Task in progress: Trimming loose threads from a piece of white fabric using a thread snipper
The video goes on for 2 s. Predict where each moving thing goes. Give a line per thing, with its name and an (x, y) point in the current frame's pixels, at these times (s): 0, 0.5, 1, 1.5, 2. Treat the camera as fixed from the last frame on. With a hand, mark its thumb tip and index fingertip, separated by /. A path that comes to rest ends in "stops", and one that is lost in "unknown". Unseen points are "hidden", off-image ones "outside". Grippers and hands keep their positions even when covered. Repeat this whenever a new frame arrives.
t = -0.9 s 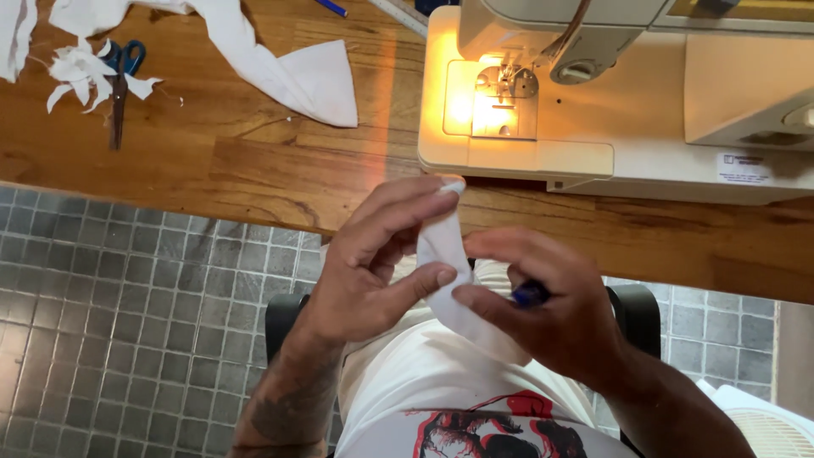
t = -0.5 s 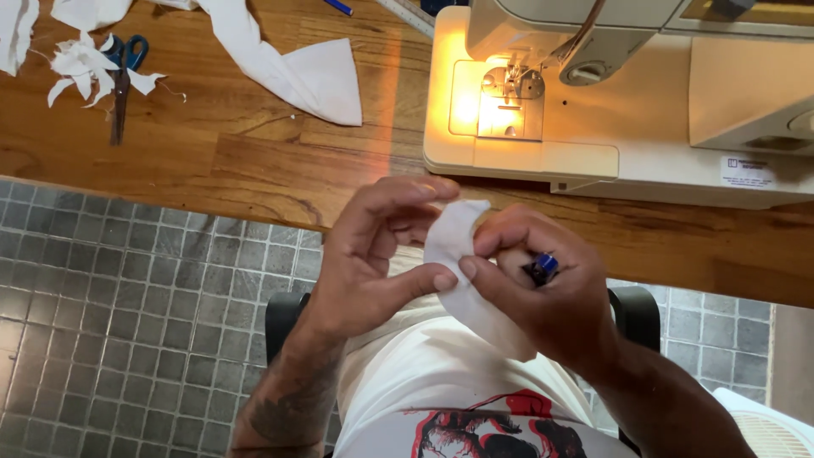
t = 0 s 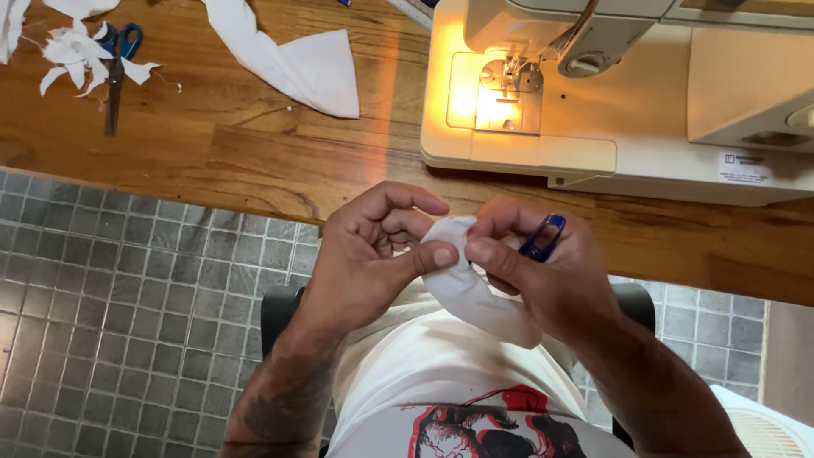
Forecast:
left hand: (454, 254)/(442, 212) (457, 246)/(463, 211) (460, 232)/(465, 232) (451, 226)/(458, 239) (460, 230)/(463, 226)
right hand: (471, 246)/(478, 248) (489, 239)/(489, 250) (476, 240)/(475, 243) stops

